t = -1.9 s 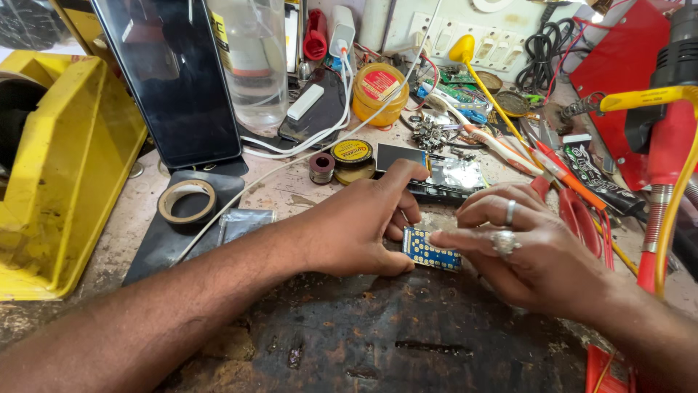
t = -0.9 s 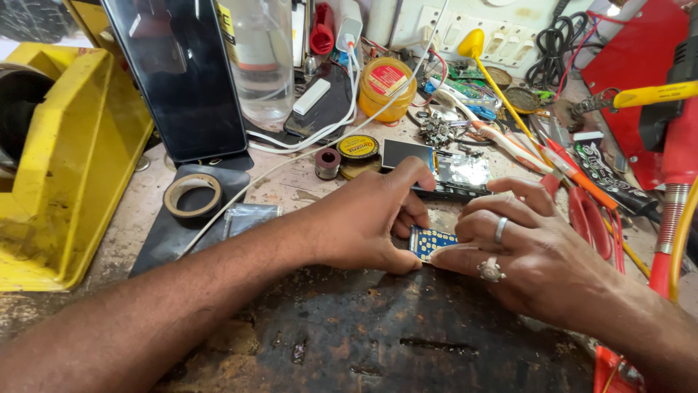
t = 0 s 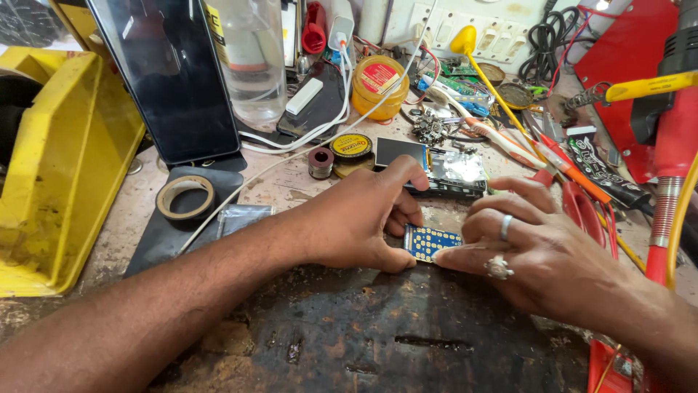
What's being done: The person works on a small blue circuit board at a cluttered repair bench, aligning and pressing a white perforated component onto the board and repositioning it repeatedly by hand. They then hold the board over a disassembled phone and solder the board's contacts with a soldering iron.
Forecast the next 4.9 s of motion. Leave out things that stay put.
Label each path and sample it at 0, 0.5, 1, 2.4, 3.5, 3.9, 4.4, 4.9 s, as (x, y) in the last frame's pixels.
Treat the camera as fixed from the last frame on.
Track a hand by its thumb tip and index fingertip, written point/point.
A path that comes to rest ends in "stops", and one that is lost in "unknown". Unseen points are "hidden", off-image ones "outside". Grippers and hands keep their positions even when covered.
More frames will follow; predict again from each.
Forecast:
right hand: (492, 272)/(443, 261) (475, 271)/(427, 263) (504, 267)/(460, 265) (498, 275)/(447, 269) (487, 263)/(445, 259) (480, 258)/(431, 251) (478, 255)/(432, 253) (480, 248)/(433, 241)

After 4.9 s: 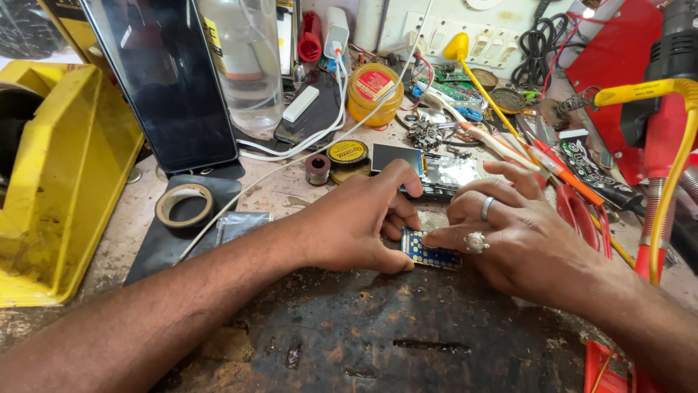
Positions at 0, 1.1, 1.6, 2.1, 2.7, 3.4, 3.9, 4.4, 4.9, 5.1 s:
cream cleaning cloth: hidden hidden hidden hidden hidden hidden hidden hidden (511, 205) (531, 178)
right hand: (476, 251)/(430, 244) (470, 250)/(424, 242) (472, 243)/(425, 236) (469, 243)/(426, 236) (490, 246)/(438, 240) (481, 249)/(435, 245) (489, 256)/(438, 251) (504, 253)/(453, 252) (520, 212)/(504, 211) (527, 185)/(529, 172)

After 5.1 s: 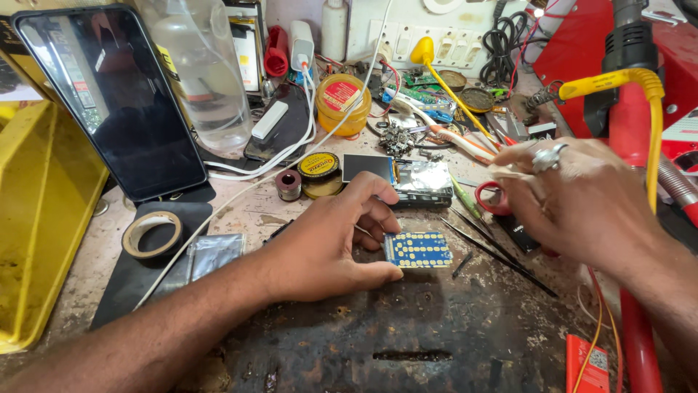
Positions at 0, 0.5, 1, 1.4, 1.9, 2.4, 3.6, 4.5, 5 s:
small blue circuit board: (418, 250) (432, 228) (410, 268) stops
white perforated keypad sheet: (423, 176) (423, 176) (423, 176) (423, 176) (423, 176) (429, 175) (418, 295) (366, 230) (353, 239)
cream cleaning cloth: (507, 174) (527, 198) (527, 198) (527, 198) (527, 198) (527, 198) (527, 198) (538, 228) hidden
green-handled screwdriver: (467, 201) (467, 201) (467, 201) (467, 201) (467, 201) (467, 201) (467, 201) (467, 201) (469, 171)
left hand: (394, 278)/(391, 204) (409, 262)/(395, 176) (383, 290)/(399, 226) (404, 264)/(398, 219) (378, 209)/(371, 172) (376, 215)/(371, 179) (401, 265)/(419, 236) (362, 229)/(381, 208) (352, 235)/(372, 213)
right hand: (504, 181)/(506, 168) (463, 294)/(471, 202) (439, 307)/(423, 239) (473, 191)/(474, 170) (462, 188)/(463, 179) (469, 175)/(481, 167) (432, 270)/(428, 270) (496, 194)/(500, 178) (477, 204)/(481, 194)

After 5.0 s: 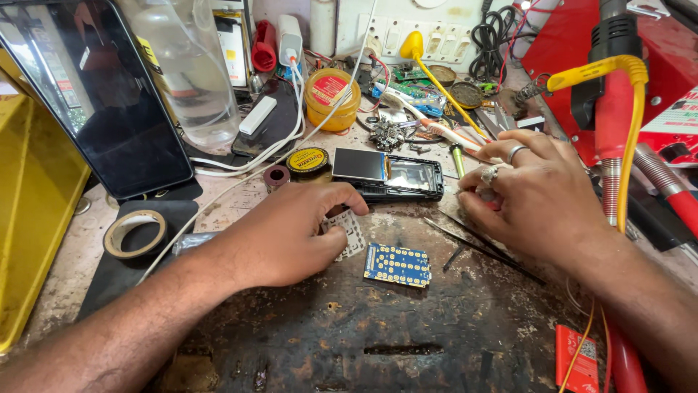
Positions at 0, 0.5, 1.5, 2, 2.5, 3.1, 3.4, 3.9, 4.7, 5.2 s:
small blue circuit board: (397, 265) (397, 265) (397, 265) (402, 265) (403, 258) (404, 257) (414, 231) stops
white perforated keypad sheet: (344, 235) (346, 239) (354, 252) (350, 269) (364, 298) (363, 271) (373, 270) (379, 272) stops
green-handled screwdriver: (459, 165) (477, 168) (480, 185) (481, 194) (473, 185) stops
small dark scraper blade: (453, 259) (453, 259) (453, 259) (453, 259) (453, 259) (445, 269) (441, 273) (436, 280) (431, 272) (433, 273)
black tweezers: (485, 246) (485, 246) (485, 246) (485, 246) (485, 246) (454, 250) (451, 218) stops
left hand: (344, 231)/(364, 209) (346, 234)/(362, 210) (350, 247)/(374, 226) (342, 265)/(374, 243) (356, 296)/(389, 283) (358, 276)/(366, 238) (368, 274)/(377, 234) (383, 284)/(361, 253) (380, 286)/(378, 258) (363, 264)/(368, 249)
right hand: (468, 198)/(472, 189) (463, 211)/(485, 206) (473, 223)/(440, 192) (473, 220)/(475, 193) (486, 199)/(470, 197) (426, 288)/(405, 183) (436, 257)/(425, 170) (456, 287)/(438, 260) (444, 283)/(443, 268) (446, 284)/(448, 270)

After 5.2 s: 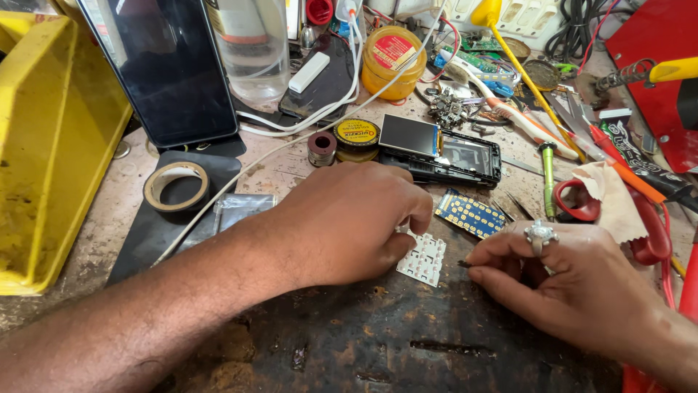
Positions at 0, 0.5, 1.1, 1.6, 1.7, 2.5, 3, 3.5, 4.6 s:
white perforated keypad sheet: (421, 258) (424, 258) (423, 247) (412, 240) (419, 244) (423, 251) stops
small dark scraper blade: (465, 264) (465, 244) (455, 259) (453, 250) (451, 251) (446, 253) (445, 257) (448, 254) (439, 251)
left hand: (400, 246)/(407, 232) (411, 266)/(414, 239) (418, 258)/(397, 230) (403, 258)/(418, 236) (409, 260)/(417, 231) (414, 261)/(415, 241) (413, 260)/(420, 239) stops
right hand: (479, 278)/(482, 264) (476, 260)/(470, 239) (474, 272)/(473, 262) (472, 262)/(469, 253) (469, 263)/(470, 253) (459, 266)/(461, 259) (457, 268)/(456, 260) (456, 261)/(451, 248) (451, 262)/(463, 263)

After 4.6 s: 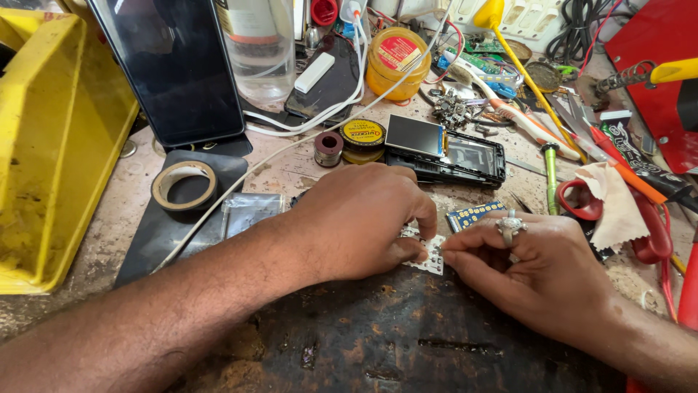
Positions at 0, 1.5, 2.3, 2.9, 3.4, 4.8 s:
small dark scraper blade: (441, 251) hidden (446, 235) (447, 262) (443, 273) (438, 258)
right hand: (453, 262)/(465, 263) (450, 250)/(451, 242) (455, 240)/(459, 230) (465, 273)/(463, 262) (456, 282)/(454, 274) (457, 269)/(452, 263)

